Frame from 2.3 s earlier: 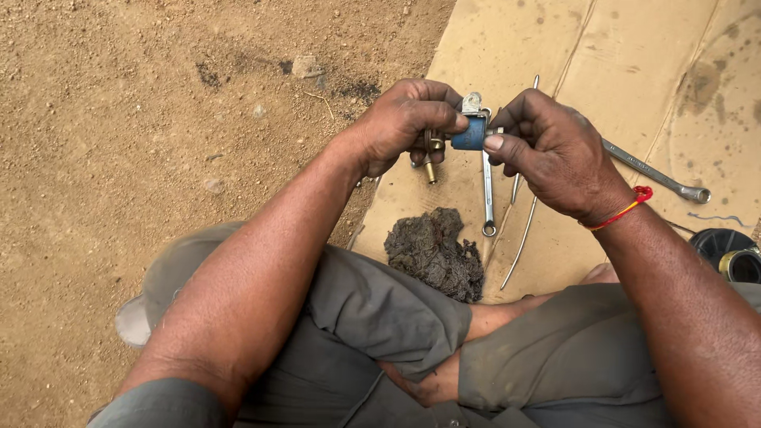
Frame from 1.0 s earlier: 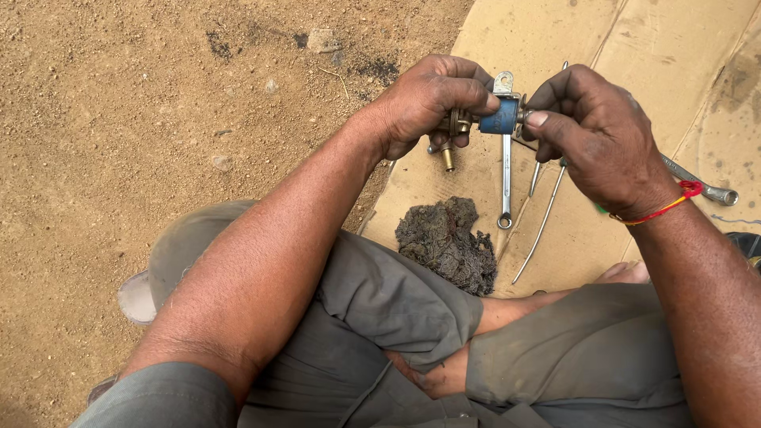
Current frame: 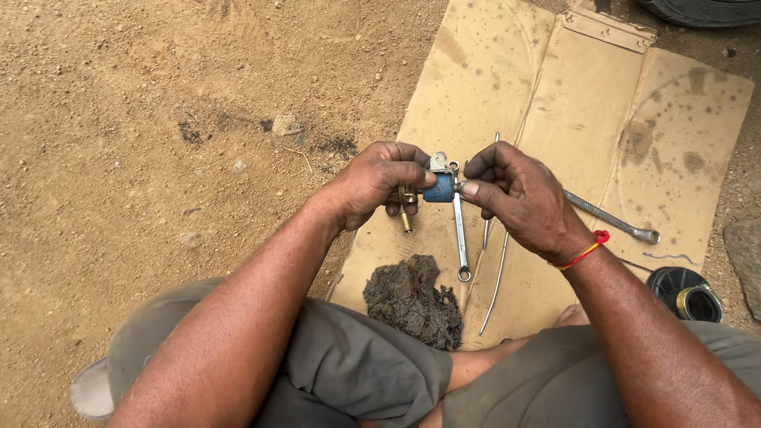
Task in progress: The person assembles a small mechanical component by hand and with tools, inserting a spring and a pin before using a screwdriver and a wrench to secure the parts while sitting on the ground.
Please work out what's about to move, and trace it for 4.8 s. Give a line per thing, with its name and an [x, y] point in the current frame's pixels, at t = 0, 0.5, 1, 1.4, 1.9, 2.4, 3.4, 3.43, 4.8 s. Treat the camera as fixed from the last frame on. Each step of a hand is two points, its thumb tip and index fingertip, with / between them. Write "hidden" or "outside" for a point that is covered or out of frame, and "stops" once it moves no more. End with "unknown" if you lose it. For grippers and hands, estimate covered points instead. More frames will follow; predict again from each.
left hand: [429, 178]/[435, 176] [431, 175]/[438, 173] [432, 174]/[438, 173] [434, 173]/[436, 172] [437, 174]/[441, 175] [436, 175]/[438, 177] [432, 174]/[439, 177] [433, 174]/[439, 177] [443, 189]/[441, 179]
right hand: [469, 185]/[474, 185] [462, 187]/[470, 192] [464, 167]/[469, 206] [467, 171]/[475, 214] [462, 182]/[472, 193] [466, 167]/[467, 202] [464, 183]/[470, 194] [463, 181]/[469, 195] [466, 175]/[467, 205]

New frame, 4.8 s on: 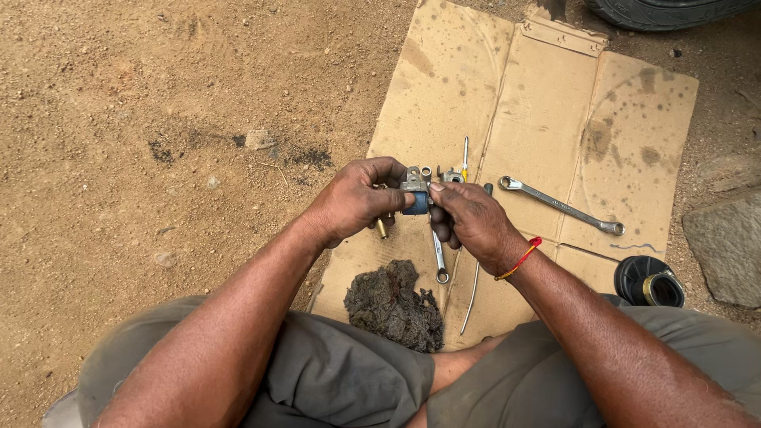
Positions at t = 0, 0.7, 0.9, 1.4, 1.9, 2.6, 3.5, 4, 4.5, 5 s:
brass solenoid valve with blue coil: [411, 199] [404, 200] [408, 202] [418, 192] [403, 205] [403, 191] [396, 161] [384, 139] [372, 156] [391, 178]
small ring wrench: [436, 240] [436, 240] [436, 240] [436, 240] [436, 240] [436, 240] [436, 240] [436, 240] [436, 240] [452, 214]
left hand: [412, 201]/[409, 191] [400, 177]/[410, 196] [409, 186]/[417, 194] [418, 184]/[416, 187] [407, 182]/[411, 199] [406, 168]/[410, 191] [375, 128]/[408, 152] [379, 142]/[383, 120] [384, 149]/[382, 149] [425, 188]/[407, 189]
right hand: [433, 186]/[436, 215] [431, 196]/[443, 189] [430, 187]/[447, 195] [444, 180]/[452, 199] [428, 202]/[440, 202] [430, 186]/[440, 183] [449, 165]/[445, 186] [435, 199]/[443, 202] [430, 210]/[442, 207] [448, 222]/[456, 221]

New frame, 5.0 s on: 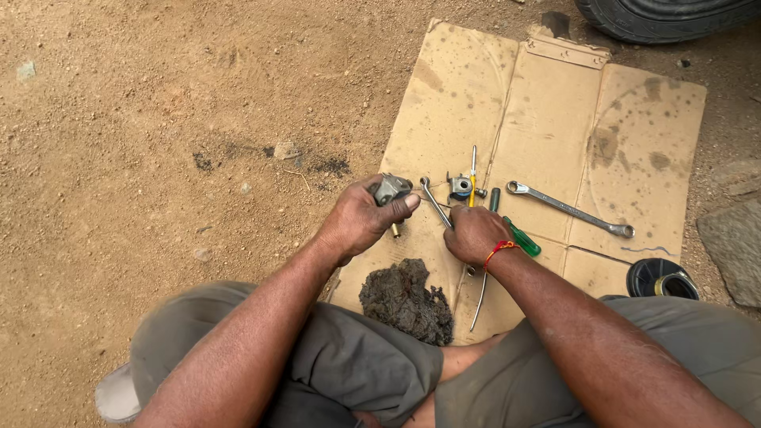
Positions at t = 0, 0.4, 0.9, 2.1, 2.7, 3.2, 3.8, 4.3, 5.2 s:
brass solenoid valve with blue coil: [391, 191] [380, 196] [392, 209] [400, 191] [388, 178] [394, 210] [392, 190] [398, 214] [397, 193]
small ring wrench: [446, 220] [410, 243] stops
large offset ring wrench: [570, 209] [555, 216] [489, 152] [450, 235] [439, 180] [449, 191] [437, 159] [423, 206] [448, 177]
left hand: [420, 198]/[407, 200] [403, 195]/[394, 210] [413, 234]/[407, 209] [408, 190]/[400, 176] [407, 193]/[396, 175] [409, 232]/[397, 217] [409, 226]/[399, 162] [403, 250]/[400, 157] [420, 217]/[413, 206]
right hand: [452, 232]/[460, 231] [516, 192]/[518, 186] [472, 156]/[476, 161] [428, 177]/[425, 204] [421, 175]/[433, 200] [410, 202]/[425, 208] [412, 186]/[430, 182] [396, 230]/[408, 205] [457, 150]/[450, 185]

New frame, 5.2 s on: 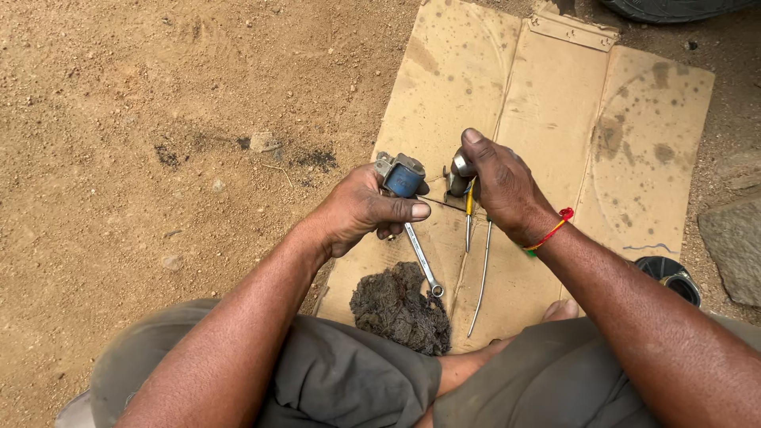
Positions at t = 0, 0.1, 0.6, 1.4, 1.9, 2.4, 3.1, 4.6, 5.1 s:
brass solenoid valve with blue coil: [401, 180] [402, 183] [415, 222] [392, 172] [388, 180] [398, 171] [395, 174] [454, 275] [450, 260]
large offset ring wrench: [464, 166] [457, 168] [464, 186] [463, 162] [470, 189] [468, 182] [466, 191] [526, 180] [533, 180]
brass valve body with stem: [369, 219] [369, 219] [369, 219] [369, 219] [369, 219] [369, 219] [369, 219] [369, 219] [384, 210]
left hand: [427, 209]/[418, 193] [431, 216]/[418, 204] [431, 263]/[425, 244] [422, 197]/[406, 192] [413, 204]/[399, 202] [426, 196]/[410, 190] [415, 201]/[383, 143] [450, 264]/[447, 230] [381, 214]/[401, 191]
right hand: [472, 130]/[460, 169] [455, 139]/[449, 172] [425, 185]/[442, 189] [444, 158]/[456, 171] [436, 175]/[450, 194] [442, 164]/[454, 189] [433, 174]/[453, 198] [495, 167]/[501, 161] [474, 167]/[473, 154]

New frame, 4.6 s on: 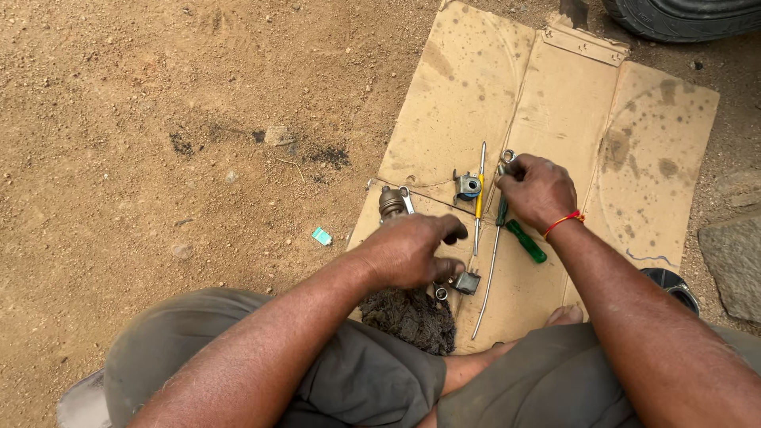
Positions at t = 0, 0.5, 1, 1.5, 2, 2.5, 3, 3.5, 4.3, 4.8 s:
brass solenoid valve with blue coil: [461, 281] [457, 264] stops
large offset ring wrench: [533, 193] [543, 187] [557, 181] stops
brass valve body with stem: [391, 204] [404, 212] [397, 197] [397, 189] [430, 174] [431, 171] [430, 171] [432, 164] [404, 173] [417, 178]
blue coil with metal bracket: [468, 187] [468, 187] [474, 187] [462, 164] [471, 156] [472, 155] [473, 154] [470, 153] [428, 163] [446, 168]
left hand: [459, 269]/[456, 236] [391, 219]/[410, 198] [400, 207]/[386, 183] [399, 201]/[391, 185] [425, 200]/[426, 168] [420, 196]/[427, 165] [433, 185]/[438, 163] [431, 180]/[434, 153] [403, 143]/[410, 168] [413, 155]/[422, 171]
right hand: [501, 180]/[507, 174] [482, 178]/[481, 165] [460, 200]/[476, 182] [466, 166]/[466, 177] [473, 161]/[473, 176] [464, 166]/[464, 174] [477, 156]/[469, 165] [471, 148]/[463, 159] [453, 175]/[446, 168] [488, 173]/[482, 157]

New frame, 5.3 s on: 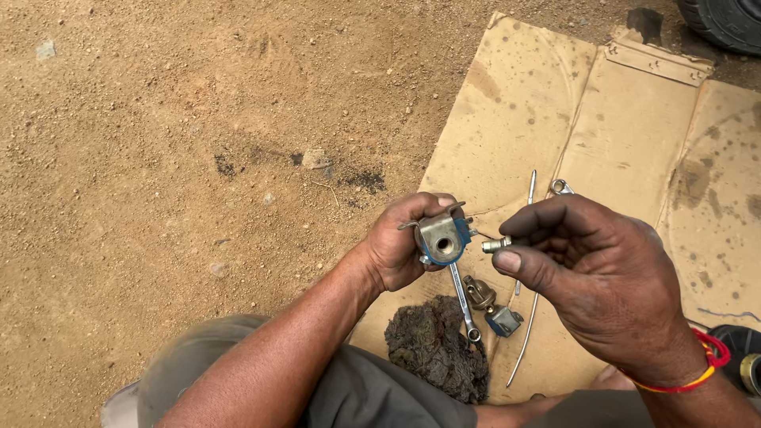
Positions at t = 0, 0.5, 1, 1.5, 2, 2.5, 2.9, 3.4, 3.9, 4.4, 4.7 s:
brass valve body with stem: [424, 241] [440, 238] [443, 235] [440, 229] [437, 227] [438, 229] [438, 227] [438, 228] [432, 225] [437, 224] [429, 216]
blue coil with metal bracket: [444, 239] [470, 235] [472, 232] [469, 225] [465, 224] [467, 230] [469, 228] [467, 230] [458, 226] [469, 224] [458, 210]
small silver threaded bolt: [496, 244] [484, 245] [494, 240] [489, 232] [493, 225] [499, 217] [499, 217] [499, 219] [507, 219] [538, 220] [556, 220]
left hand: [443, 200]/[453, 217] [455, 201]/[459, 221] [453, 201]/[458, 219] [452, 195]/[458, 216] [448, 195]/[460, 210] [452, 196]/[460, 214] [453, 195]/[463, 213] [453, 196]/[462, 214] [449, 191]/[463, 210] [450, 191]/[455, 209] [432, 191]/[442, 204]
right hand: [504, 261]/[507, 233] [488, 259]/[494, 238] [495, 252]/[501, 230] [493, 246]/[499, 226] [498, 239]/[503, 219] [515, 218]/[504, 205] [518, 215]/[504, 204] [520, 217]/[503, 207] [525, 218]/[501, 206] [497, 219]/[492, 220] [550, 184]/[541, 188]

